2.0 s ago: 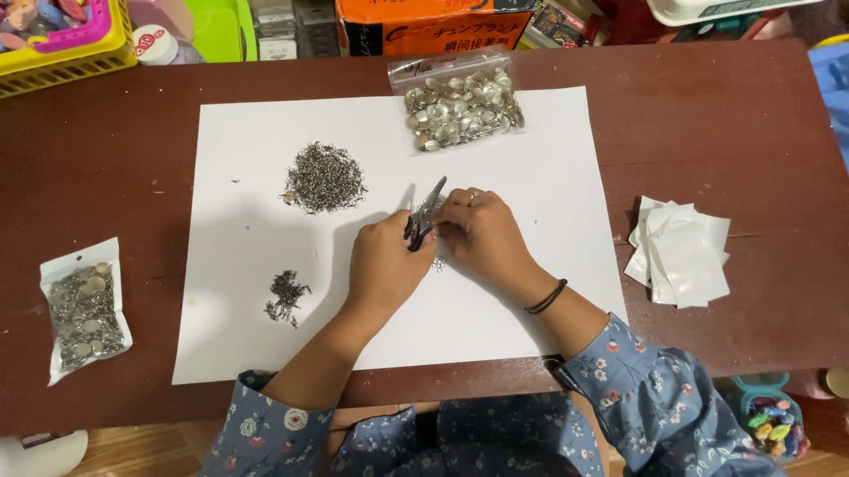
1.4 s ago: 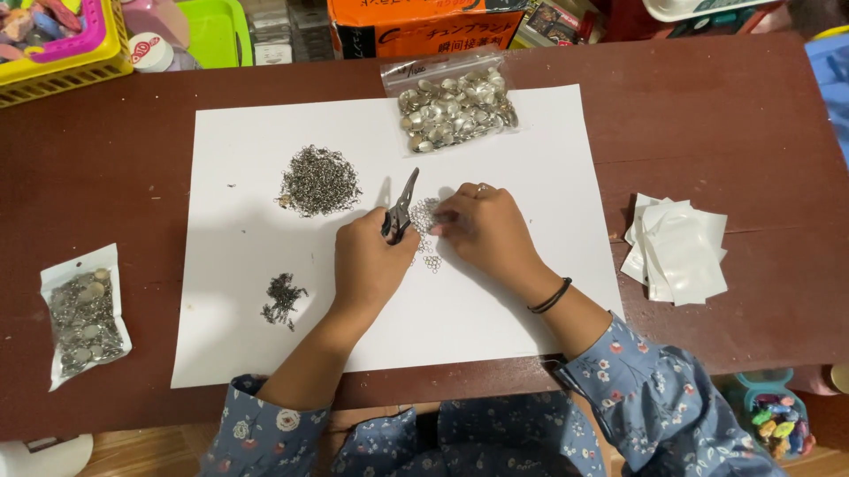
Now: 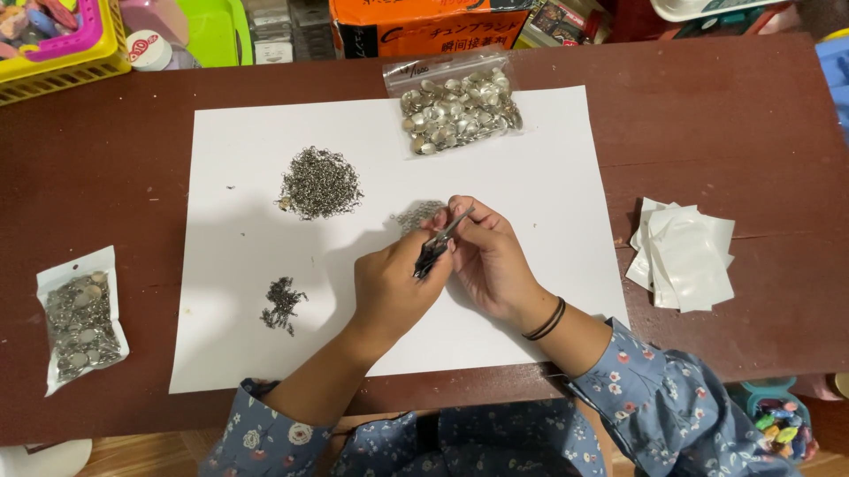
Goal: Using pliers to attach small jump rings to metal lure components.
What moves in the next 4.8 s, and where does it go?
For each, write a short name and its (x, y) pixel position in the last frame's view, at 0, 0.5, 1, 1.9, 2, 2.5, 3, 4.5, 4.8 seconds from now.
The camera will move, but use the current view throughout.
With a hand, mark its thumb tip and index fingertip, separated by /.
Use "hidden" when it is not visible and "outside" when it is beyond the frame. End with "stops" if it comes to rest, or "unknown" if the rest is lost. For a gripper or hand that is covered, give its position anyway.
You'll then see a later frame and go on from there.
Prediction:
small metal jump ring: (458, 211) (462, 200) (475, 199) (471, 201) (471, 201) (469, 200) (469, 202) (474, 210) (476, 212)
left hand: (445, 238)/(439, 245) (437, 234)/(445, 243) (447, 244)/(458, 239) (445, 244)/(453, 240) (445, 245)/(453, 238) (445, 244)/(453, 240) (444, 242)/(453, 247) (460, 248)/(449, 246) (454, 245)/(440, 240)
right hand: (454, 205)/(455, 213) (465, 201)/(464, 210) (479, 192)/(480, 197) (472, 199)/(475, 201) (472, 200)/(475, 201) (469, 203)/(474, 199) (468, 207)/(475, 199) (526, 179)/(456, 156) (531, 193)/(468, 149)

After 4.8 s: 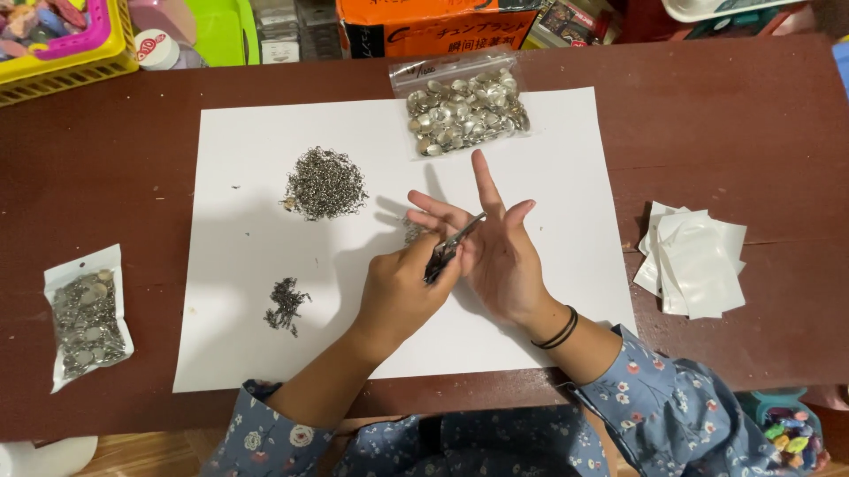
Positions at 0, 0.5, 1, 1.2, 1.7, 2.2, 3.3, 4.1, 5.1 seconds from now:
black-handled pliers: (448, 246) (446, 248) (420, 238) (415, 232) (411, 229) (412, 230) (437, 232) (443, 240) (448, 238)
small metal jump ring: (483, 216) (482, 216) (449, 202) (435, 192) (426, 185) (428, 186) (461, 198) (470, 207) (477, 221)
left hand: (460, 248)/(446, 244) (451, 245)/(439, 243) (428, 238)/(422, 231) (432, 236)/(425, 239) (435, 228)/(424, 241) (437, 231)/(422, 248) (443, 238)/(445, 249) (445, 246)/(451, 261) (440, 254)/(441, 238)
right hand: (538, 198)/(475, 152) (537, 212)/(486, 146) (439, 230)/(432, 202) (434, 240)/(431, 219) (441, 235)/(444, 216) (444, 226)/(443, 221) (468, 206)/(474, 201) (479, 207)/(499, 168) (481, 213)/(503, 156)

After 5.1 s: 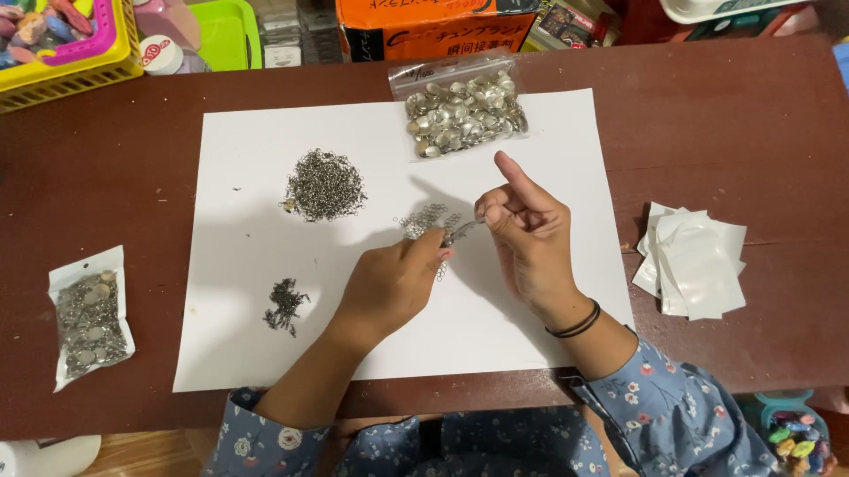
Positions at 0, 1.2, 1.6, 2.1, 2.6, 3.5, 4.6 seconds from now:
black-handled pliers: (452, 236) (451, 240) (449, 232) (435, 230) (431, 250) (235, 202) (263, 262)
left hand: (445, 251)/(446, 235) (450, 250)/(443, 270) (442, 244)/(434, 257) (442, 243)/(431, 225) (429, 256)/(417, 255) (257, 220)/(253, 233) (268, 289)/(264, 288)
right hand: (485, 210)/(506, 155) (483, 209)/(506, 144) (485, 211)/(511, 147) (474, 216)/(507, 148) (447, 248)/(455, 166) (323, 197)/(306, 166) (281, 281)/(280, 270)

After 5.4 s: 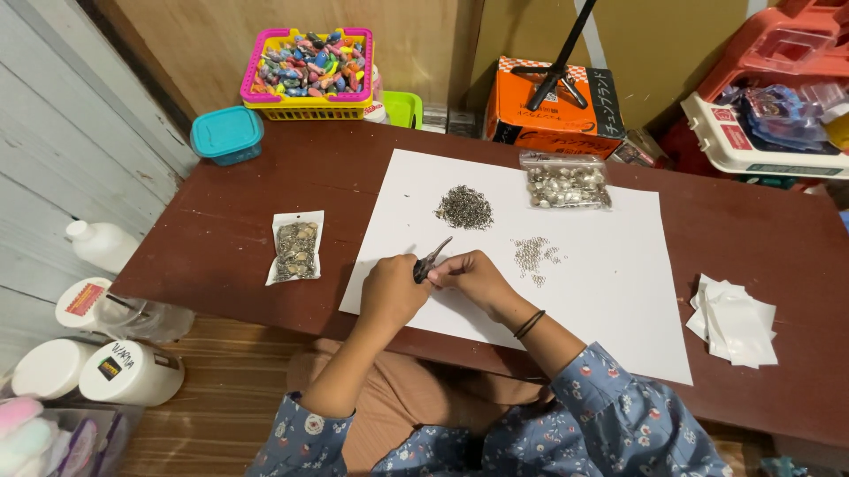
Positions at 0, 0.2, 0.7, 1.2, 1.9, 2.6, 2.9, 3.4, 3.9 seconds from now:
black-handled pliers: (428, 261) (432, 265) (443, 257) (509, 261) (541, 263) (529, 235) (533, 243) (540, 246) (571, 248)
small metal jump ring: hidden hidden hidden hidden hidden hidden hidden (567, 244) (589, 235)
left hand: (421, 280)/(413, 285) (426, 285)/(419, 286) (445, 288)/(424, 276) (516, 285)/(492, 277) (535, 280)/(523, 278) (526, 249)/(512, 251) (528, 255)/(516, 256) (544, 255)/(532, 251) (571, 252)/(572, 252)
right hand: (432, 279)/(426, 278) (433, 284)/(430, 281) (452, 284)/(449, 284) (537, 266)/(535, 256) (589, 267)/(583, 263) (564, 251)/(560, 248) (561, 252)/(555, 253) (569, 248)/(567, 247) (590, 236)/(590, 233)

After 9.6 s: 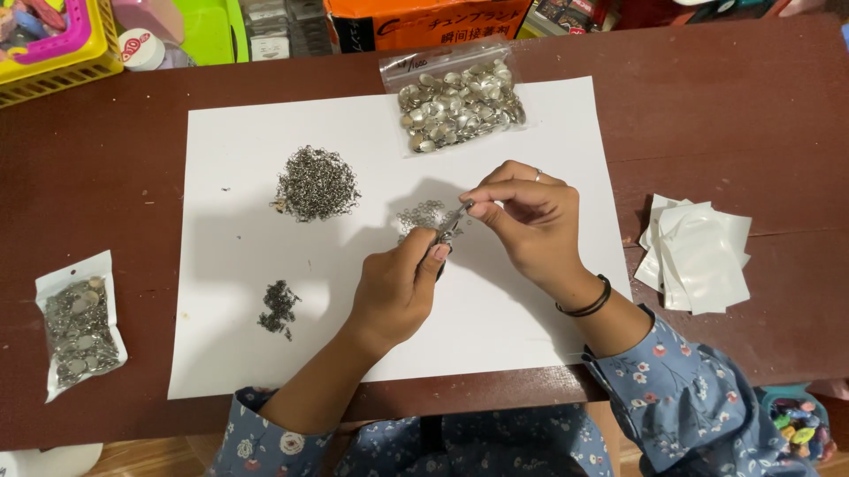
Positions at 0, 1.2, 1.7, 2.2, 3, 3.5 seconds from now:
left hand: (442, 243)/(442, 259) (436, 246)/(441, 260) (440, 247)/(450, 260) (445, 256)/(450, 278) (440, 247)/(435, 266) (446, 248)/(440, 269)
right hand: (465, 205)/(467, 200) (467, 200)/(471, 193) (471, 205)/(481, 189) (475, 202)/(481, 183) (482, 204)/(481, 163) (483, 208)/(485, 156)

